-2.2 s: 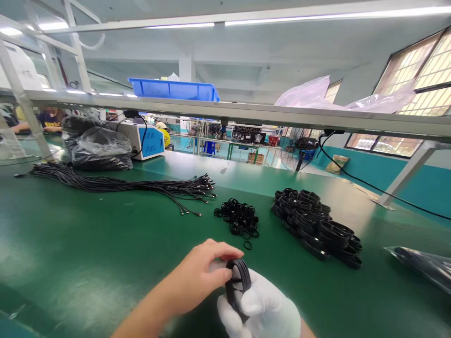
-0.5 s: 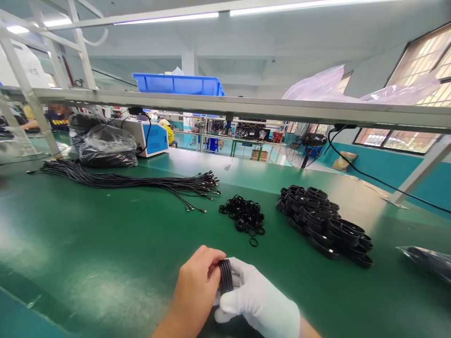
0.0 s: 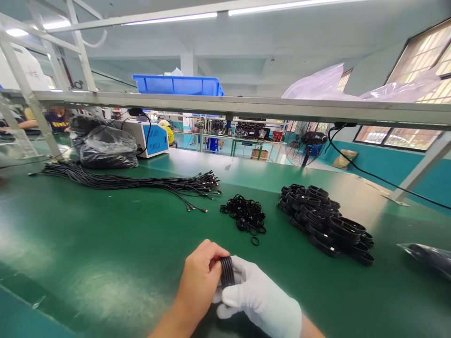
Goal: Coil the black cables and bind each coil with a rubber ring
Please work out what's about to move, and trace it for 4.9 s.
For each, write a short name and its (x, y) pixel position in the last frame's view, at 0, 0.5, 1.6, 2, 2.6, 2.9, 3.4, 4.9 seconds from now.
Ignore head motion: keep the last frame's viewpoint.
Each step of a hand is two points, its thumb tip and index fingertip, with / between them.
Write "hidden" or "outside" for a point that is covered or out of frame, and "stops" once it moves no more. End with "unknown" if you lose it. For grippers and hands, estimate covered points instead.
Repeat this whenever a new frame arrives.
coiled black cable: (227, 273) (237, 273) (231, 264) (233, 264) (240, 280) (234, 273) (229, 266) (355, 207)
left hand: (217, 263)/(231, 260) (216, 256)/(219, 262) (218, 255)/(228, 252) (221, 269)/(226, 276) (225, 262)/(232, 248) (225, 260)/(230, 252) (217, 250)/(225, 240) unknown
right hand: (224, 303)/(214, 272) (242, 281)/(223, 261) (228, 288)/(219, 262) (229, 290)/(223, 265) (247, 269)/(215, 285) (232, 274)/(218, 274) (231, 270)/(219, 265) (353, 204)/(357, 204)

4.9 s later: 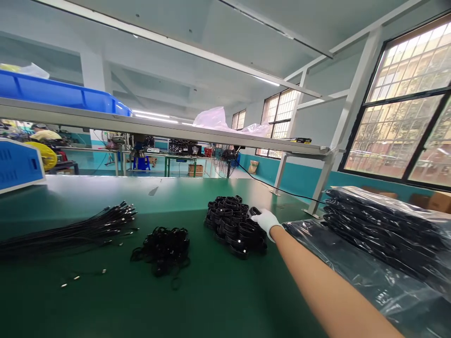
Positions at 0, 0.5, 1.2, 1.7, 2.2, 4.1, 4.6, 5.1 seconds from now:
pile of coiled black cables: (234, 225) (234, 225) (234, 225) (235, 221) (232, 214) (237, 215) stops
right hand: (253, 213)/(256, 212) (247, 210)/(250, 209) (263, 255)/(266, 232) (256, 247)/(260, 227) (255, 233)/(259, 218) (216, 227)/(220, 224) (220, 246)/(221, 242) unknown

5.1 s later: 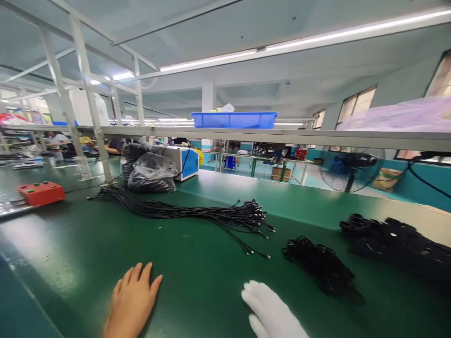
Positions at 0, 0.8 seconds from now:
left hand: (157, 277)/(149, 265) (142, 278)/(145, 271)

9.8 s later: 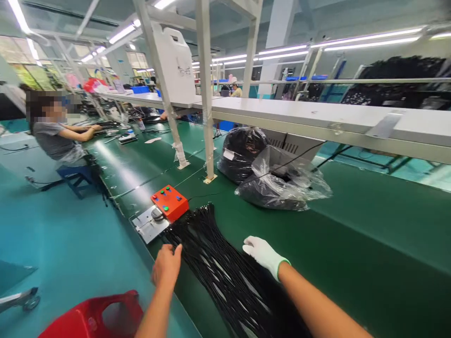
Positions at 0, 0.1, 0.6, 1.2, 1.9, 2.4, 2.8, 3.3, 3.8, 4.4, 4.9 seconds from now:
bundle of long black cables: (229, 282) (228, 285) (241, 286) (283, 301) (315, 328) (323, 331) (305, 318) (305, 317) (316, 323) outside outside
right hand: (240, 251)/(241, 247) (251, 266)/(253, 261) (269, 259)/(271, 260) outside outside outside outside outside outside outside outside

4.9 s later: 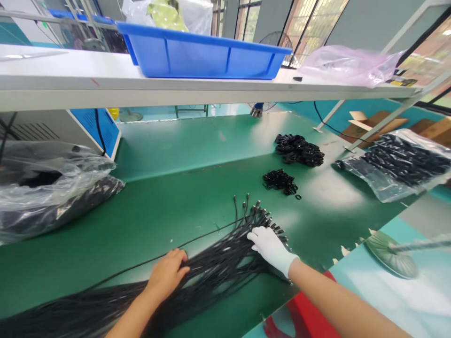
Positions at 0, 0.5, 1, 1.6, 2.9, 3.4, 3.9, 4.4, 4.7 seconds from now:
bundle of long black cables: (166, 291) (172, 278) (173, 276) (182, 267) (136, 317) outside outside outside outside
left hand: (184, 267)/(186, 261) (182, 249)/(184, 247) (213, 252)/(215, 251) (221, 241)/(221, 240) (60, 325)/(56, 322) outside outside outside outside
right hand: (255, 244)/(249, 238) (265, 243)/(257, 243) (265, 228)/(261, 229) (258, 259)/(256, 245) (176, 262)/(170, 257) (162, 258)/(161, 255) (35, 327)/(49, 313) (33, 323)/(45, 310) (32, 321)/(44, 310)

